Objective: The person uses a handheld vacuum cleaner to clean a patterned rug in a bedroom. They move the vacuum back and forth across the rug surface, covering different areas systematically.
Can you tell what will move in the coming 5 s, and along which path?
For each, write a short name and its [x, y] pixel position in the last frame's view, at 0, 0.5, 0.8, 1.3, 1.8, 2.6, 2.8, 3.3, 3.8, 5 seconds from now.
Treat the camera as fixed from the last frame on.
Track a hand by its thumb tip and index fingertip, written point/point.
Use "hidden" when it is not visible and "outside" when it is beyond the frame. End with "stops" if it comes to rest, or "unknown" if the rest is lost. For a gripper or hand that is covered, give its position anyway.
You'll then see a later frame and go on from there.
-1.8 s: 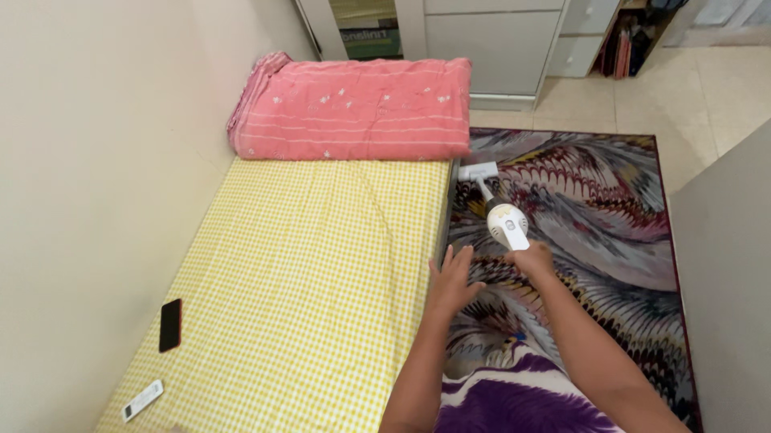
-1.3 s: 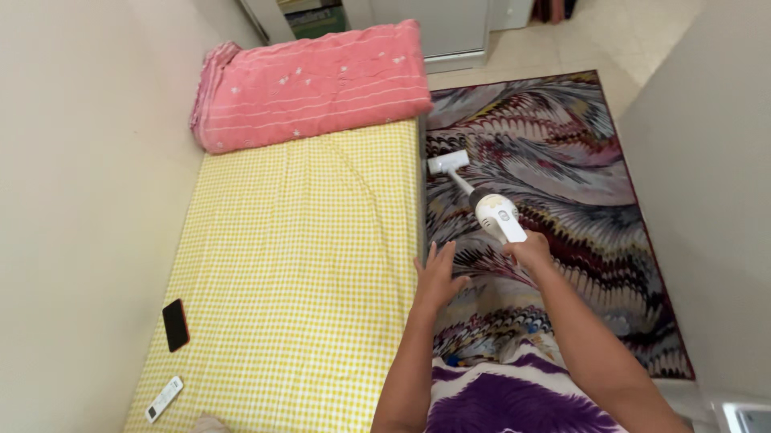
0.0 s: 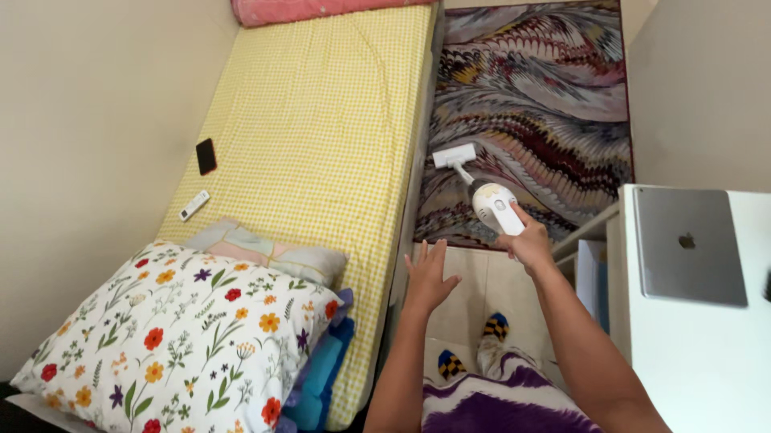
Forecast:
white handheld stick vacuum cleaner: [493, 203] [500, 229] [503, 227] [483, 202] [488, 208] [486, 197] [486, 194] [492, 205] [492, 199] [511, 208]
left hand: [459, 279]/[443, 240] [477, 301]/[460, 259] [476, 298]/[458, 258] [461, 271]/[444, 232] [464, 281]/[447, 240] [459, 272]/[441, 234] [461, 266]/[441, 227] [463, 277]/[443, 237] [461, 273]/[440, 235] [480, 280]/[467, 239]
right hand: [499, 241]/[509, 204] [518, 272]/[517, 227] [520, 265]/[519, 224] [494, 234]/[500, 198] [488, 242]/[503, 210] [495, 230]/[497, 200] [492, 225]/[496, 197] [500, 235]/[504, 208] [499, 226]/[501, 200] [518, 237]/[528, 213]

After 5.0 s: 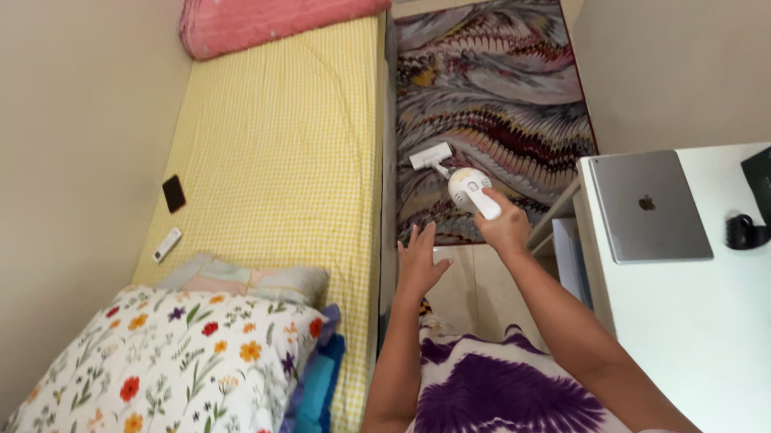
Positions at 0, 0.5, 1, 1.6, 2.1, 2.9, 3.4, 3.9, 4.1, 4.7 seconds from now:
white handheld stick vacuum cleaner: [469, 188] [445, 173] [466, 188] [466, 191] [490, 203] [506, 190] [509, 144] [514, 128] [522, 111] [517, 105]
left hand: [451, 262]/[432, 224] [419, 235]/[409, 199] [430, 253]/[427, 213] [424, 248]/[424, 209] [448, 259]/[452, 218] [458, 243]/[463, 205] [452, 189]/[459, 153] [457, 175]/[464, 143] [466, 161]/[471, 127] [464, 154]/[471, 121]
right hand: [479, 215]/[485, 189] [444, 198]/[457, 181] [466, 218]/[480, 200] [458, 220]/[475, 206] [487, 233]/[505, 220] [499, 216]/[519, 204] [500, 168]/[520, 156] [504, 153]/[525, 142] [510, 136]/[531, 125] [506, 128]/[528, 115]

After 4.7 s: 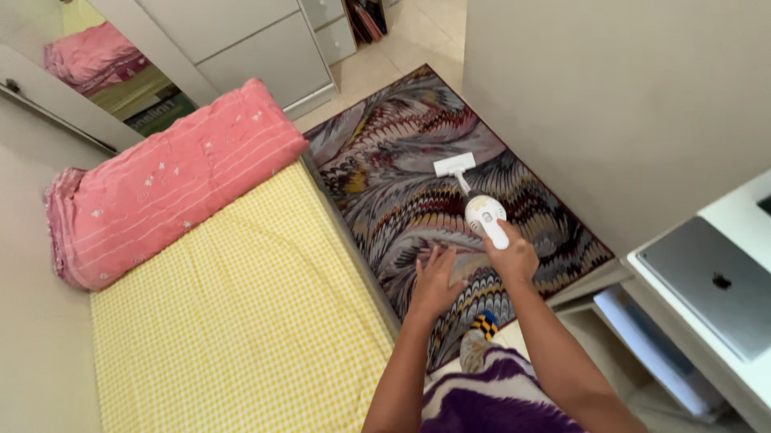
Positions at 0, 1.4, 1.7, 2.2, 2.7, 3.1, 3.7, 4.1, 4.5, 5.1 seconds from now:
white handheld stick vacuum cleaner: [484, 214] [491, 214] [497, 222] [481, 190] [492, 216] [503, 223] [489, 163] [477, 145] [463, 113] [447, 88]
left hand: [465, 286]/[452, 249] [463, 284]/[451, 247] [466, 288]/[455, 250] [459, 264]/[449, 230] [463, 285]/[451, 249] [470, 289]/[460, 251] [461, 223]/[449, 192] [456, 200]/[440, 172] [439, 159]/[426, 135] [427, 124]/[418, 99]
right hand: [486, 239]/[499, 219] [491, 239]/[503, 220] [498, 249]/[510, 230] [477, 217]/[487, 198] [489, 243]/[501, 222] [503, 251]/[526, 228] [489, 196]/[495, 192] [484, 177]/[487, 173] [470, 143]/[474, 138] [451, 113]/[456, 109]

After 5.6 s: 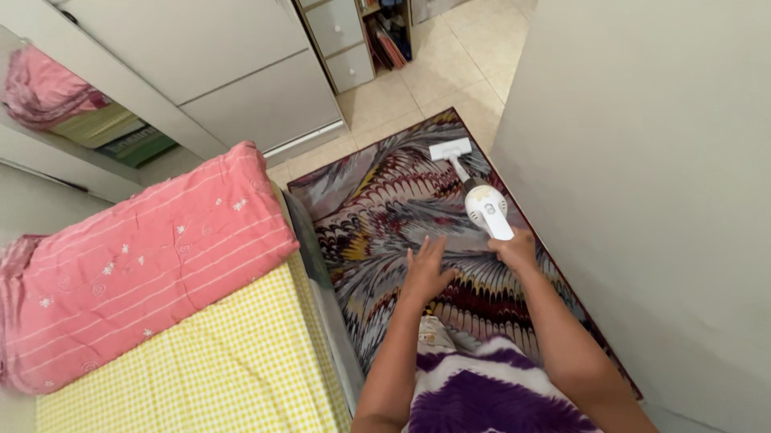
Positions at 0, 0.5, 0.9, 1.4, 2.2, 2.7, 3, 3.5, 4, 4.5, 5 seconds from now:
white handheld stick vacuum cleaner: [485, 204] [472, 160] [460, 154] [427, 193] [400, 191] [439, 189] [427, 184] [394, 188] [437, 228] [440, 222] [431, 160]
left hand: [456, 273]/[443, 236] [449, 219]/[439, 185] [431, 214]/[421, 187] [431, 256]/[405, 228] [421, 240]/[396, 215] [444, 246]/[422, 215] [435, 244]/[413, 212] [390, 248]/[381, 212] [406, 288]/[401, 249] [407, 277]/[403, 238] [381, 206]/[382, 172]
right hand: [490, 242]/[493, 236] [475, 193]/[483, 189] [464, 187]/[469, 183] [450, 225]/[450, 218] [426, 214]/[431, 204] [463, 214]/[471, 205] [439, 206]/[455, 203] [402, 214]/[417, 213] [442, 258]/[458, 258] [439, 250]/[455, 255] [425, 181]/[441, 189]

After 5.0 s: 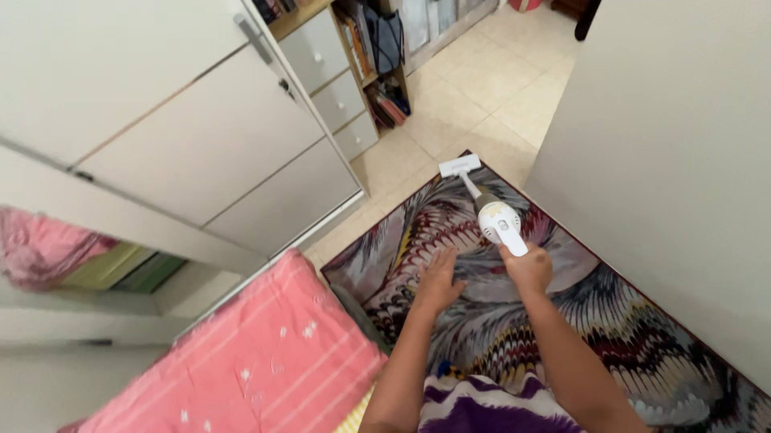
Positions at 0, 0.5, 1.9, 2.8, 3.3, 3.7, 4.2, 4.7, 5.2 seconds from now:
white handheld stick vacuum cleaner: [499, 221] [472, 161] [432, 119] [449, 84] [444, 149] [454, 177] [485, 138] [507, 115] [464, 152]
left hand: [463, 284]/[452, 248] [439, 218]/[433, 183] [397, 165]/[403, 139] [421, 123]/[427, 100] [400, 171]/[417, 150] [401, 195]/[419, 174] [430, 160]/[447, 138] [446, 144]/[465, 126] [414, 182]/[435, 162]
right hand: [500, 246]/[518, 249] [472, 183]/[487, 188] [425, 138]/[443, 145] [440, 107]/[456, 114] [424, 169]/[439, 179] [432, 195]/[445, 212] [461, 154]/[470, 170] [485, 129]/[495, 145] [441, 167]/[453, 182]

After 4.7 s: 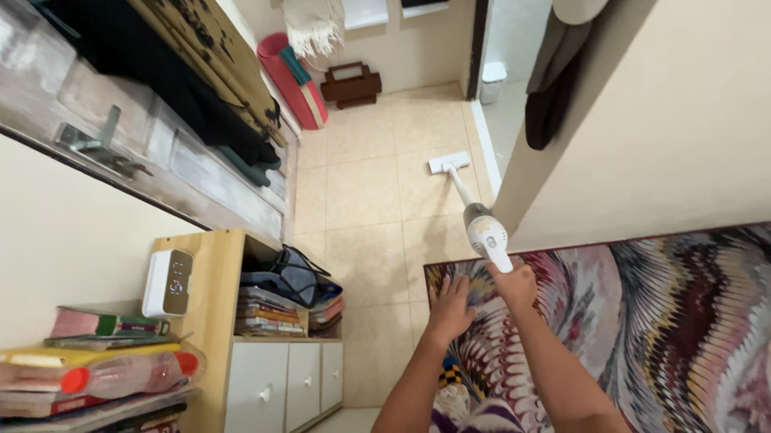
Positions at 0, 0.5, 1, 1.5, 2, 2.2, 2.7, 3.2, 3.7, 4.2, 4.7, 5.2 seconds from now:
white handheld stick vacuum cleaner: [485, 235] [516, 307] [514, 340] [535, 397] outside outside outside outside outside outside outside outside
left hand: [473, 310]/[464, 276] [498, 377]/[489, 337] [492, 400]/[484, 353] outside/[491, 398] outside outside outside outside outside outside outside outside
right hand: [488, 263]/[503, 264] [521, 344]/[538, 341] [514, 380]/[532, 387] outside outside outside outside outside outside outside outside outside

